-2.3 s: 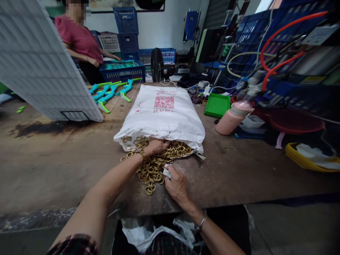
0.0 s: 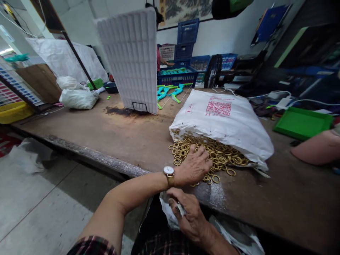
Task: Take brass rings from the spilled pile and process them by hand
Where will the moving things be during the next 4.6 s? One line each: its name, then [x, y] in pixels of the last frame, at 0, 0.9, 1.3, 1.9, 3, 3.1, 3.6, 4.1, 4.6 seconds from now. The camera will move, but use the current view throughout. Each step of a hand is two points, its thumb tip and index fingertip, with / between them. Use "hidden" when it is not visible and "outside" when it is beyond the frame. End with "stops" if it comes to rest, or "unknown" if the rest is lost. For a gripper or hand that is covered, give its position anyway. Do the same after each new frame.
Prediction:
small trimming knife with white handle: [180, 208] [179, 215] [179, 216] [179, 216] [220, 181] [227, 187] [218, 192] [215, 189] [216, 192]
handful of brass rings: hidden hidden hidden hidden hidden [215, 181] [205, 186] [203, 188] [203, 190]
left hand: [207, 167]/[207, 164] [216, 181]/[216, 180] [215, 183]/[214, 181] [214, 183]/[214, 181] [213, 205]/[214, 205] [212, 195]/[210, 192] [202, 189]/[205, 190] [207, 191]/[205, 195] [207, 191]/[204, 196]
right hand: [173, 202]/[166, 195] [179, 210]/[167, 197] [179, 210]/[167, 196] [178, 211]/[168, 197] [220, 181]/[218, 179] [220, 183]/[218, 182] [208, 187]/[208, 191] [206, 185]/[207, 191] [209, 188]/[205, 192]

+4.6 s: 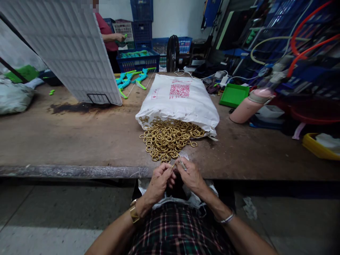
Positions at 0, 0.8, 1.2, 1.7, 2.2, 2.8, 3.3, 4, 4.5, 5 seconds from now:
small trimming knife with white handle: [183, 165] [176, 170] [176, 167] [179, 152] [188, 153] [175, 155] [190, 147] [188, 149] [190, 148] [188, 151]
handful of brass rings: [173, 167] [171, 168] [170, 167] [167, 174] [166, 175] [165, 174] [168, 156] hidden hidden hidden
brass ring: hidden hidden hidden hidden hidden hidden [182, 148] [179, 153] [179, 152] [178, 156]
left hand: [174, 167]/[173, 172] [172, 167]/[171, 173] [174, 171]/[173, 179] [170, 170]/[170, 169] [171, 161]/[170, 166] [170, 160]/[169, 162] [175, 155]/[174, 154] [177, 150]/[178, 154] [182, 153]/[182, 157] [179, 155]/[178, 162]
right hand: [177, 164]/[175, 168] [179, 172]/[173, 170] [181, 169]/[176, 166] [178, 153]/[179, 153] [186, 152]/[184, 154] [175, 156]/[173, 153] [182, 146]/[181, 147] [181, 147]/[181, 152] [180, 149]/[181, 153] [180, 150]/[180, 155]

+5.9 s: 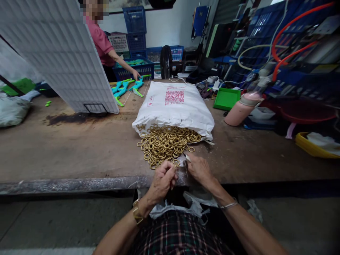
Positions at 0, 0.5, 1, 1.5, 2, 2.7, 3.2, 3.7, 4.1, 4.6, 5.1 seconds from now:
small trimming knife with white handle: [188, 157] [179, 162] [178, 165] [177, 164] [179, 163] [175, 171] [196, 148] [195, 153] [180, 165] [175, 166] [175, 171]
handful of brass rings: [175, 164] [167, 173] [169, 173] [169, 174] [169, 175] [170, 171] [165, 184] [165, 185] [163, 185] [166, 179] hidden
brass ring: [192, 149] [192, 149] [192, 149] [192, 149] [192, 149] [192, 149] [191, 148] [188, 155] [170, 167] stops
left hand: [176, 165]/[174, 171] [168, 162]/[168, 169] [170, 167]/[170, 171] [172, 168]/[171, 172] [169, 169]/[169, 173] [170, 169]/[169, 174] [170, 169]/[171, 175] [171, 173]/[171, 173] [166, 167]/[168, 169] [169, 169]/[169, 174] [168, 168]/[167, 175]
right hand: [187, 160]/[184, 160] [170, 163]/[171, 169] [171, 163]/[173, 171] [170, 163]/[173, 170] [171, 162]/[174, 169] [178, 174]/[172, 172] [194, 148]/[195, 145] [191, 153]/[190, 154] [173, 164]/[173, 165] [168, 165]/[170, 168] [174, 172]/[172, 174]

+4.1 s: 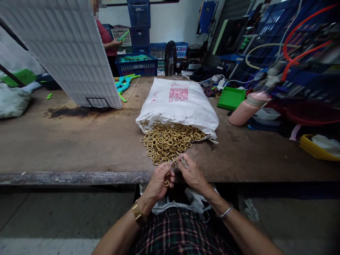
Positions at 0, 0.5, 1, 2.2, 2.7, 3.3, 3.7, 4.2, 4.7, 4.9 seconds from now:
small trimming knife with white handle: [184, 162] [179, 163] [179, 167] [184, 159] [185, 159] [178, 163] [179, 162] [177, 168] [175, 170] [180, 163]
handful of brass rings: [167, 181] [170, 175] hidden [166, 181] [165, 179] hidden hidden hidden hidden [171, 172]
brass ring: hidden hidden hidden hidden [179, 159] [171, 164] [171, 166] [171, 166] [171, 168] [173, 171]
left hand: [171, 164]/[172, 166] [174, 166]/[173, 171] [173, 164]/[171, 171] [171, 165]/[171, 172] [169, 165]/[169, 170] [172, 165]/[170, 171] [170, 165]/[171, 172] [169, 166]/[170, 172] [171, 168]/[169, 175] [172, 171]/[171, 178]
right hand: [178, 161]/[177, 162] [172, 161]/[174, 165] [177, 169]/[175, 171] [182, 159]/[184, 156] [183, 159]/[182, 159] [172, 162]/[173, 165] [171, 162]/[173, 166] [176, 169]/[172, 168] [178, 172]/[172, 170] [182, 166]/[178, 163]

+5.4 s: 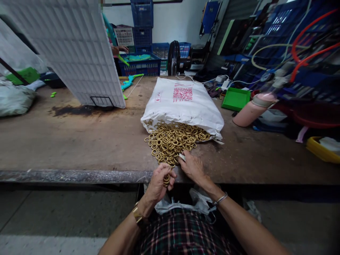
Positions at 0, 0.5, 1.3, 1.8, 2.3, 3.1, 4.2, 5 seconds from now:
small trimming knife with white handle: [182, 157] [186, 158] [184, 160] [182, 162] [184, 165] [178, 166] [183, 163] [185, 161]
handful of brass rings: [167, 180] [165, 178] [165, 172] hidden hidden hidden [162, 177] [166, 171]
brass ring: hidden [179, 161] [175, 166] [174, 166] [174, 165] [174, 167] hidden hidden
left hand: [171, 167]/[171, 169] [170, 167]/[169, 169] [175, 168]/[175, 170] [175, 167]/[175, 173] [173, 165]/[173, 171] [175, 169]/[174, 176] [166, 164]/[166, 168] [174, 167]/[175, 171]
right hand: [180, 157]/[182, 156] [183, 159]/[182, 161] [176, 161]/[178, 167] [174, 162]/[178, 169] [178, 163]/[180, 170] [184, 168]/[180, 165] [180, 163]/[180, 167] [177, 160]/[179, 169]

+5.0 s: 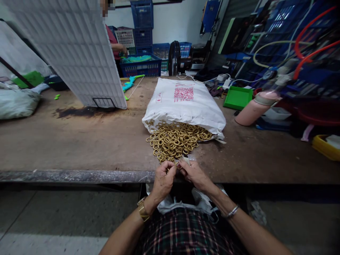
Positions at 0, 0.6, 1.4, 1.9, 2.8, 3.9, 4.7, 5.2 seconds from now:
small trimming knife with white handle: [186, 161] [182, 162] [183, 160] [180, 169] [166, 165] [154, 154] [153, 152] [176, 163]
handful of brass rings: [168, 171] hidden hidden hidden [148, 179] [147, 176] [150, 175] [167, 170]
left hand: [176, 166]/[177, 171] [177, 165]/[176, 171] [174, 167]/[175, 171] [174, 166]/[174, 173] [149, 165]/[150, 167] [149, 162]/[149, 166] [154, 162]/[152, 167] [176, 166]/[173, 169]
right hand: [179, 160]/[180, 169] [176, 163]/[176, 169] [177, 163]/[177, 168] [180, 171]/[177, 174] [167, 165]/[164, 160] [158, 156]/[154, 150] [159, 154]/[156, 153] [175, 164]/[171, 166]

